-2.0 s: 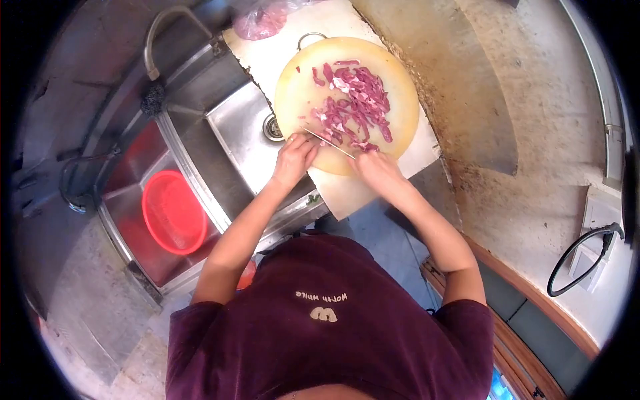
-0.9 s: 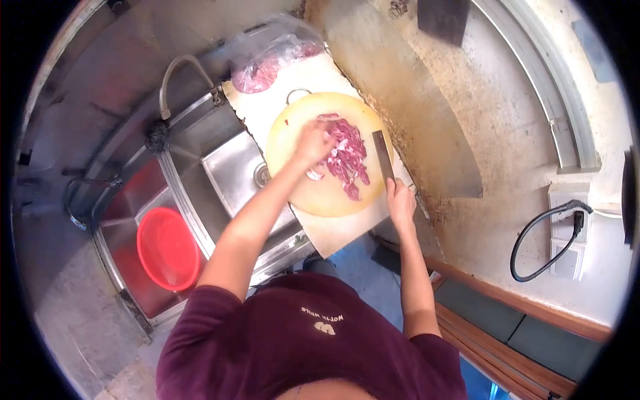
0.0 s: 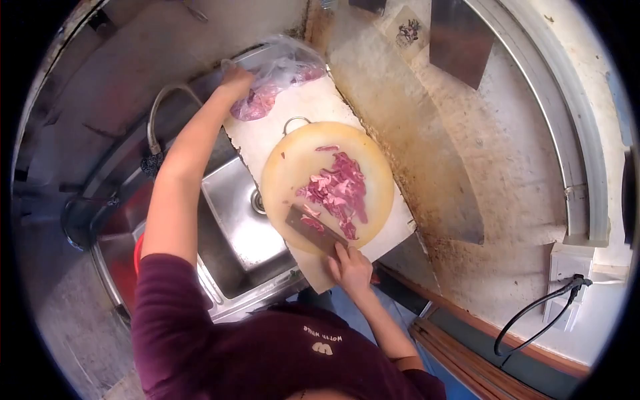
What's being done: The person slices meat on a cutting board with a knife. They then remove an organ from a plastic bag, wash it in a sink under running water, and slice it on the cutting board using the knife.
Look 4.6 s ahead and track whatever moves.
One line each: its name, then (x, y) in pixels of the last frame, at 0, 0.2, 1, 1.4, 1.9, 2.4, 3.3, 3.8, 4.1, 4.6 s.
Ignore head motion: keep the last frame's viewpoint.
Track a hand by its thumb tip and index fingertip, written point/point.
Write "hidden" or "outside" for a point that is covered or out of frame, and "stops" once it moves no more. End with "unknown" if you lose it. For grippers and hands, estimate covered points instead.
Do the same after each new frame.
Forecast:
small dark red organ piece: hidden hidden hidden hidden (232, 120) (242, 218) (223, 196) (187, 181) (203, 170) (208, 197)
left hand: (248, 86)/(249, 81) (255, 121)/(255, 119) (256, 86)/(251, 83) (250, 93)/(246, 89) (240, 109)/(237, 119) (245, 219)/(242, 234) (202, 145)/(214, 147) (177, 180)/(191, 176) (196, 163)/(200, 163) (204, 188)/(210, 185)
right hand: (331, 259)/(339, 244) (324, 259)/(332, 242) (320, 250)/(328, 231) (325, 249)/(335, 231) (329, 244)/(340, 230) (253, 204)/(244, 208) (217, 196)/(218, 188) (175, 179)/(181, 175) (208, 133)/(215, 126) (213, 124)/(214, 126)

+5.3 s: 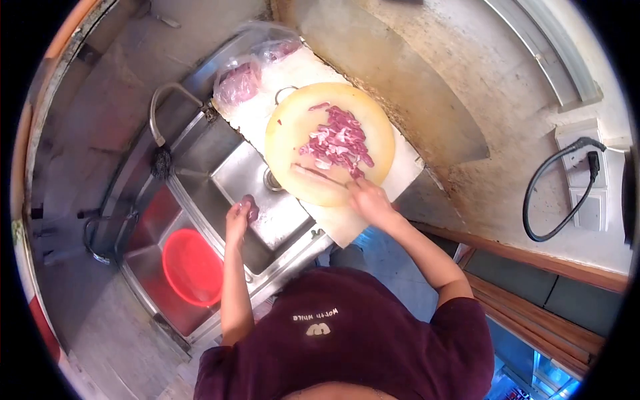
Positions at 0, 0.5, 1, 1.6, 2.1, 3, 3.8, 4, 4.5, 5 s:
steel cleaver: (327, 180) (351, 128) (329, 165) (331, 158) (320, 159) (318, 164) (286, 153) (310, 155) (279, 154) (313, 166)
pile of sliced meat: (338, 142) (359, 119) (352, 124) stops
small dark red organ piece: (250, 208) (291, 159) (322, 161) (312, 155) (312, 155) (312, 157) (308, 151) (311, 154) (307, 149) (312, 153)
left hand: (247, 202)/(250, 202) (292, 171)/(290, 159) (320, 170)/(320, 162) (318, 168)/(318, 163) (318, 169)/(317, 163) (311, 170)/(308, 164) stops
right hand: (351, 198)/(349, 187) (369, 141)/(371, 140) (359, 186)/(359, 183) (361, 177)/(360, 175) (349, 172)/(349, 171) (351, 181)/(350, 177) (316, 164)/(315, 159) (335, 167)/(337, 165) (313, 164)/(312, 160) (344, 175)/(344, 174)

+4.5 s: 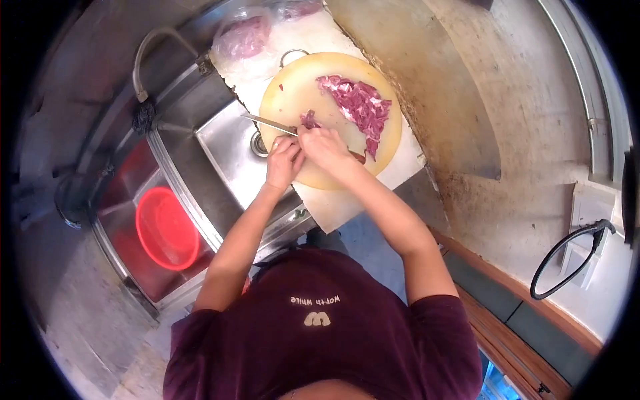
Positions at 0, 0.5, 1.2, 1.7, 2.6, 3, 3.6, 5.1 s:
steel cleaver: (277, 126) (315, 146) (312, 148) (324, 149) (298, 149) (326, 151) (310, 149) (342, 144)
small dark red organ piece: (308, 124) (313, 129) (314, 131) (314, 133) (315, 135) (314, 133) (313, 136) (360, 117)
left hand: (303, 151)/(304, 143) (305, 150)/(304, 144) (300, 151)/(298, 145) (297, 154)/(299, 149) (295, 156)/(295, 152) (291, 153)/(291, 147) (291, 160)/(290, 156) (287, 71)/(288, 67)
right hand: (312, 142)/(311, 137) (344, 160)/(344, 159) (341, 163)/(342, 163) (355, 170)/(354, 168) (326, 163)/(326, 161) (352, 168)/(354, 170) (337, 164)/(339, 166) (357, 161)/(361, 163)

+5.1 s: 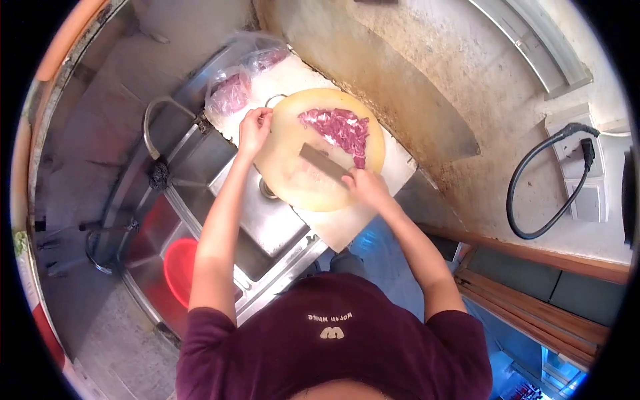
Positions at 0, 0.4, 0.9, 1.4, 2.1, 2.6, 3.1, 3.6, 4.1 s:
steel cleaver: (329, 166) (321, 184) (325, 180) (342, 210) hidden hidden hidden hidden hidden
thin clear plastic bag: (266, 57) (265, 52) (273, 55) (283, 66) (495, 312) (495, 328) (463, 361) (432, 399) (458, 382)
smooth reddish-brown kidney: (271, 59) (273, 55) (276, 57) (279, 68) (488, 311) (486, 328) (457, 360) outside (452, 383)
left hand: (268, 115)/(268, 112) (257, 55)/(251, 50) (281, 68)/(271, 59) (299, 81)/(292, 63) (481, 333)/(492, 326) (479, 334)/(488, 331) (454, 364)/(461, 360) outside/(431, 397) (460, 391)/(459, 385)
right hand: (346, 178)/(351, 180) (335, 205)/(340, 188) (348, 199)/(352, 186) (369, 217)/(374, 203) (493, 314)/(491, 302) (486, 342)/(488, 335) (452, 376)/(458, 369) outside (449, 387)/(456, 380)

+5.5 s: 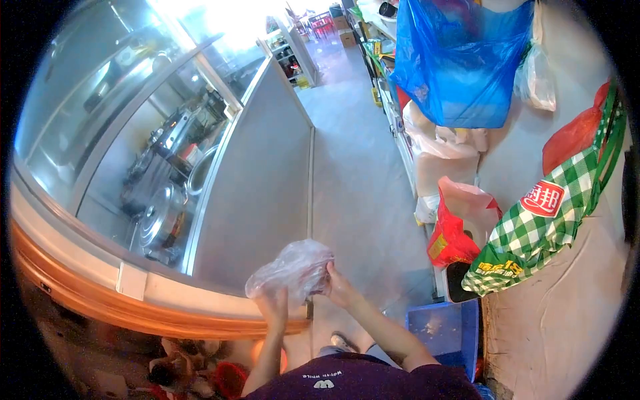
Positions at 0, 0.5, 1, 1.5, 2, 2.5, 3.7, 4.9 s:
thin clear plastic bag: (295, 270) (303, 253) (295, 255) (296, 259) (294, 258) (297, 264) (293, 268) (293, 278)
smooth reddish-brown kidney: (312, 274) (316, 258) (311, 258) (310, 263) (307, 264) (308, 269) (303, 270) (301, 275)
left hand: (281, 287)/(270, 283) (306, 268)/(304, 256) (309, 267)/(305, 256) (298, 276)/(293, 274) (286, 274)/(297, 272) (294, 279)/(293, 276) (305, 288)/(303, 280) (304, 282)/(301, 278)
right hand: (330, 263)/(313, 265) (334, 247)/(317, 248) (327, 250)/(310, 253) (328, 251)/(312, 254) (327, 251)/(311, 253) (327, 253)/(311, 254) (317, 259)/(302, 262) (316, 280)/(313, 279)

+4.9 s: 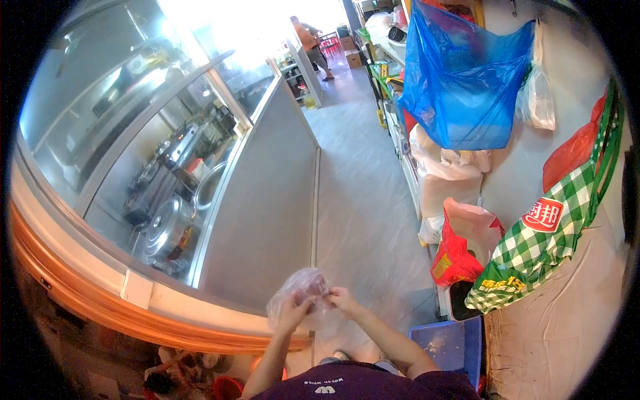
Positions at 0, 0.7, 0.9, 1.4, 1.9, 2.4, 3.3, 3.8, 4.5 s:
thin clear plastic bag: (301, 295) (332, 288) (353, 285) (415, 362) outside hidden hidden hidden hidden
smooth reddish-brown kidney: (309, 292) (330, 313) (335, 332) (295, 372) (333, 392) outside outside outside outside
left hand: (312, 299)/(310, 295) (325, 316)/(329, 310) (328, 335)/(334, 325) (289, 372)/(296, 366) (329, 391)/(329, 386) outside outside outside outside
right hand: (324, 297)/(320, 296) (360, 279)/(359, 276) (387, 281)/(385, 277) (435, 378)/(435, 375) outside unknown

